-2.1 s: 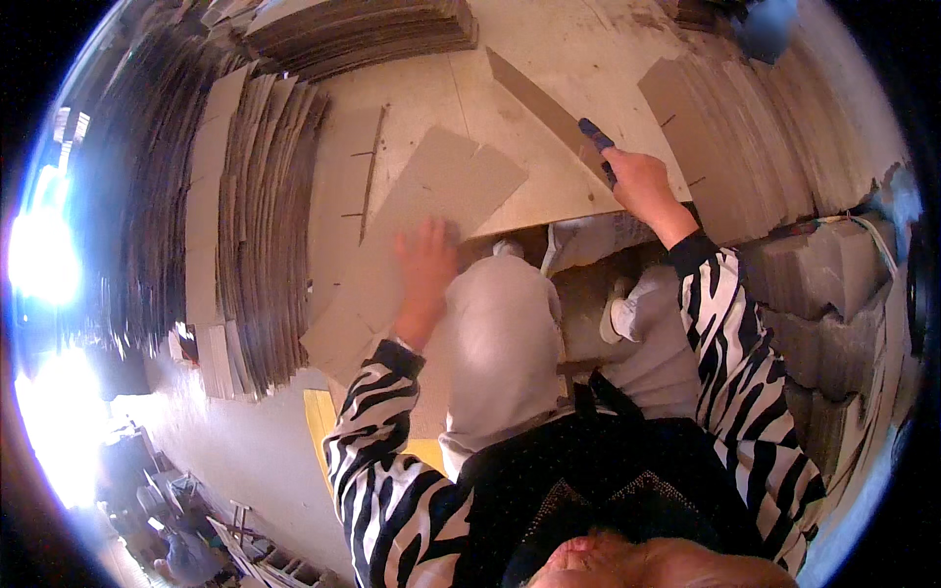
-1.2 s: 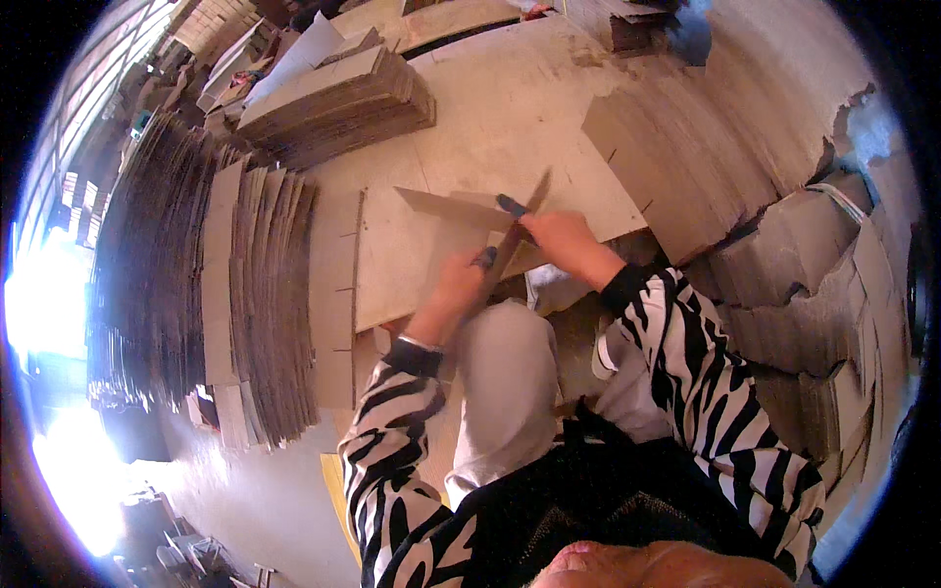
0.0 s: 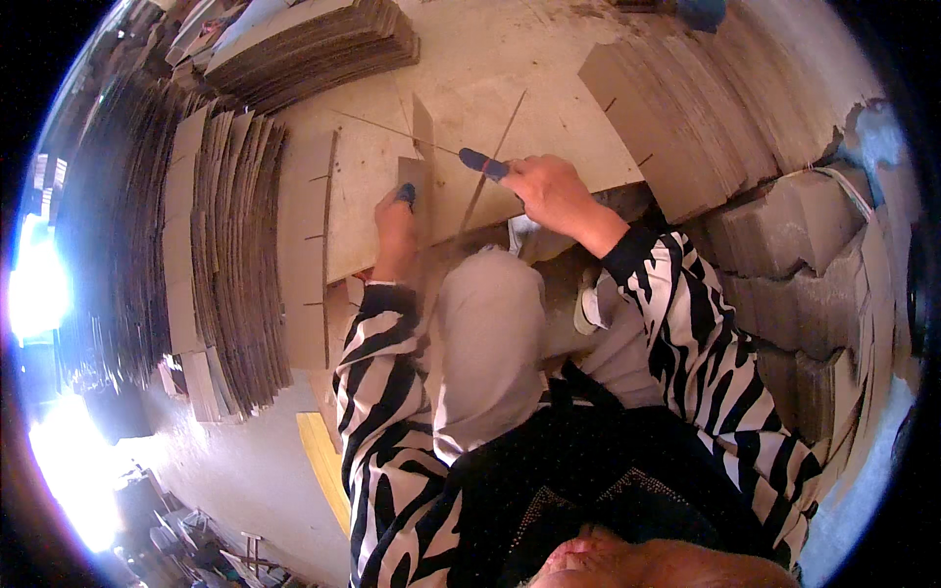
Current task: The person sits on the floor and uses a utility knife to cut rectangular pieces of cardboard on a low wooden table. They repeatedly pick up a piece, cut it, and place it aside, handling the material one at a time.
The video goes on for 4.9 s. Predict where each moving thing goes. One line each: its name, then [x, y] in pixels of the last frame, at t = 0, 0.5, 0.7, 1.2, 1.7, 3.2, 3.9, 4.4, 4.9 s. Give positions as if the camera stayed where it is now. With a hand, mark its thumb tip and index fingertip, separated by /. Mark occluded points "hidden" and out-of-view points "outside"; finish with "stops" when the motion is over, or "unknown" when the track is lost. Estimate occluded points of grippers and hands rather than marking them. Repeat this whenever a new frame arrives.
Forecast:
long slotted cardboard strip: [468, 220] [486, 217] [483, 214] [479, 202] [483, 173] [479, 193] [493, 176] [510, 168] [505, 169]
long slotted cardboard strip: [415, 228] [426, 198] [415, 183] [429, 179] [442, 153] [411, 174] [442, 126] [455, 123] [445, 129]
short slotted cardboard strip: [426, 143] [458, 141] [465, 141] [512, 117] [522, 78] [507, 109] hidden hidden [542, 77]
short slotted cardboard strip: hidden hidden hidden hidden hidden [451, 160] [456, 197] [467, 198] [461, 187]
short slotted cardboard strip: hidden hidden hidden hidden hidden [530, 78] [520, 75] [523, 61] [506, 89]
left hand: [405, 188]/[418, 190] [416, 173]/[425, 169] [413, 157]/[419, 151] [362, 270]/[349, 251] [409, 217]/[396, 199] [456, 216]/[458, 201] [426, 153]/[412, 143] [424, 150]/[417, 146] [420, 148]/[417, 144]
right hand: [521, 188]/[503, 178] [551, 184]/[508, 159] [545, 175]/[524, 160] [598, 141]/[601, 109] [621, 110]/[630, 101] [512, 160]/[498, 150] [594, 114]/[593, 92] [602, 121]/[604, 104] [593, 138]/[581, 121]

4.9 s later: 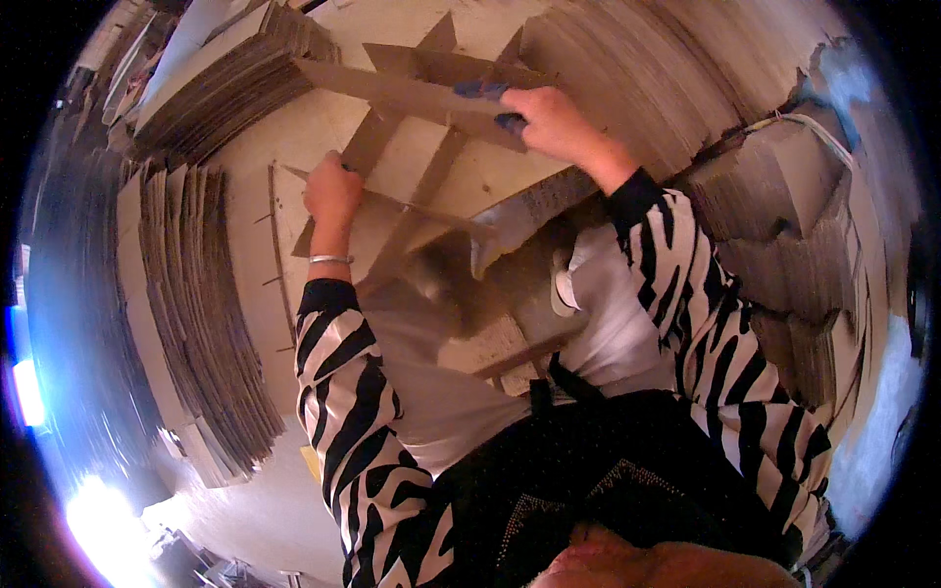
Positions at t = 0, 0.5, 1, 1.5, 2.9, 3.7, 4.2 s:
short slotted cardboard strip: [456, 68] [450, 66] [450, 63] [435, 71] hidden hidden hidden
short slotted cardboard strip: [394, 203] [392, 207] [392, 204] [376, 213] hidden hidden hidden
short slotted cardboard strip: [412, 97] [406, 94] [419, 96] [414, 132] hidden hidden hidden
long slotted cardboard strip: hidden hidden hidden hidden [145, 356] [331, 311] [411, 244]
short slotted cardboard strip: hidden hidden hidden hidden hidden [370, 133] [361, 162]
left hand: [343, 173]/[339, 170] [347, 171]/[339, 169] [345, 171]/[337, 170] [326, 171]/[315, 156] [170, 358]/[151, 340] [368, 298]/[357, 283] [383, 216]/[391, 214]
right hand: [519, 123]/[503, 108] [511, 125]/[499, 113] [516, 120]/[505, 105] [524, 103]/[511, 85] [544, 109]/[541, 88] [486, 178]/[470, 167] [471, 182]/[454, 178]

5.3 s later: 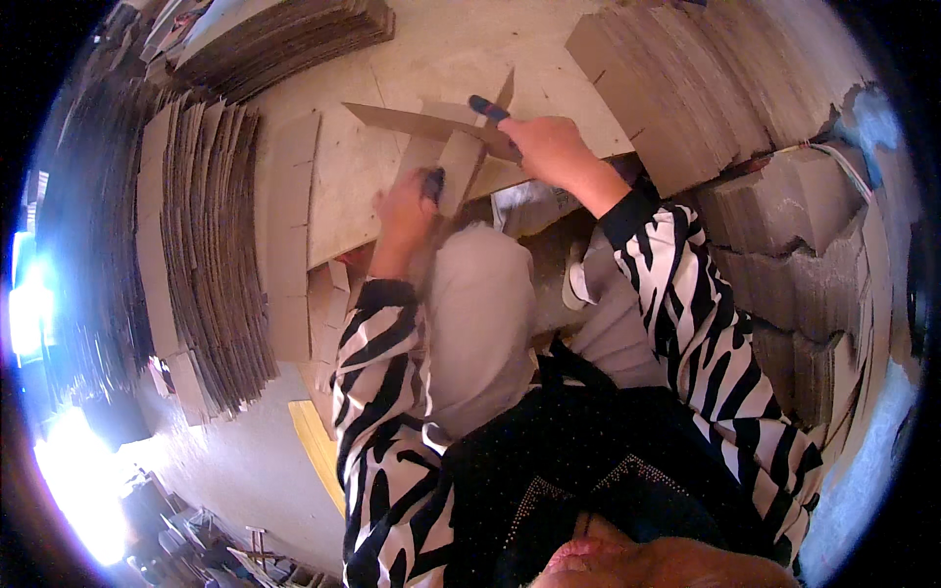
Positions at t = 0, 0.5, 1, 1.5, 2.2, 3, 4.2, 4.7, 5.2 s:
long slotted cardboard strip: [473, 184] [448, 187] [437, 189] [457, 164] [457, 164] [486, 120] [480, 139] [501, 130] [487, 126]
long slotted cardboard strip: [434, 206] [371, 203] [358, 179] [405, 149] [405, 149] [413, 94] [411, 121] [434, 97] [427, 94]
short slotted cardboard strip: [434, 128] [427, 104] [398, 127] [481, 86] [497, 64] [515, 39] [534, 46] [522, 40] [516, 58]
short slotted cardboard strip: hidden hidden hidden hidden [466, 58] [412, 130] [420, 135] [434, 147] [427, 187]
short slotted cardboard strip: hidden hidden hidden hidden hidden hidden hidden [645, 92] [649, 67]
left hand: [435, 190]/[431, 176] [389, 227]/[383, 207] [350, 162]/[357, 152] [352, 237]/[333, 214] [378, 168]/[359, 151] [389, 157]/[377, 141] [365, 163]/[362, 157] [373, 121]/[353, 107] [381, 132]/[370, 125]
right hand: [531, 155]/[508, 131] [521, 152]/[501, 135] [501, 163]/[480, 150] [568, 99]/[560, 75] [556, 111]/[567, 82] [495, 165]/[472, 150] [521, 181]/[497, 167] [655, 117]/[668, 91] [692, 84]/[694, 72]

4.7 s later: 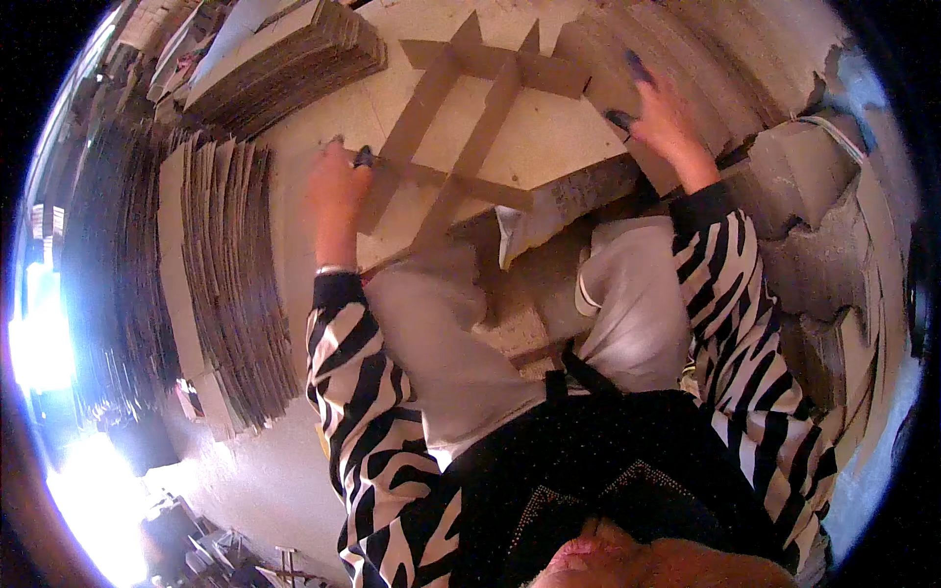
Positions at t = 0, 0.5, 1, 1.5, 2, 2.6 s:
long slotted cardboard strip: [473, 154] [467, 151] [468, 155] [456, 165] stops
short slotted cardboard strip: [496, 63] [495, 81] [492, 92] [476, 92] [496, 87] [492, 78]
short slotted cardboard strip: [426, 175] [426, 212] [418, 224] [414, 231] [423, 218] [429, 209]
short slotted cardboard strip: [617, 96] [616, 70] [615, 94] [471, 30] [446, 120] [440, 118]
left hand: [368, 156]/[349, 145] [378, 165]/[368, 159] [373, 176]/[369, 152] [363, 182]/[358, 174] [374, 174]/[370, 168] [378, 175]/[377, 168]
right hand: [630, 118]/[640, 91] [660, 80]/[661, 67] [667, 143]/[663, 124] [549, 84]/[546, 63] [519, 146]/[503, 131] [512, 158]/[494, 145]

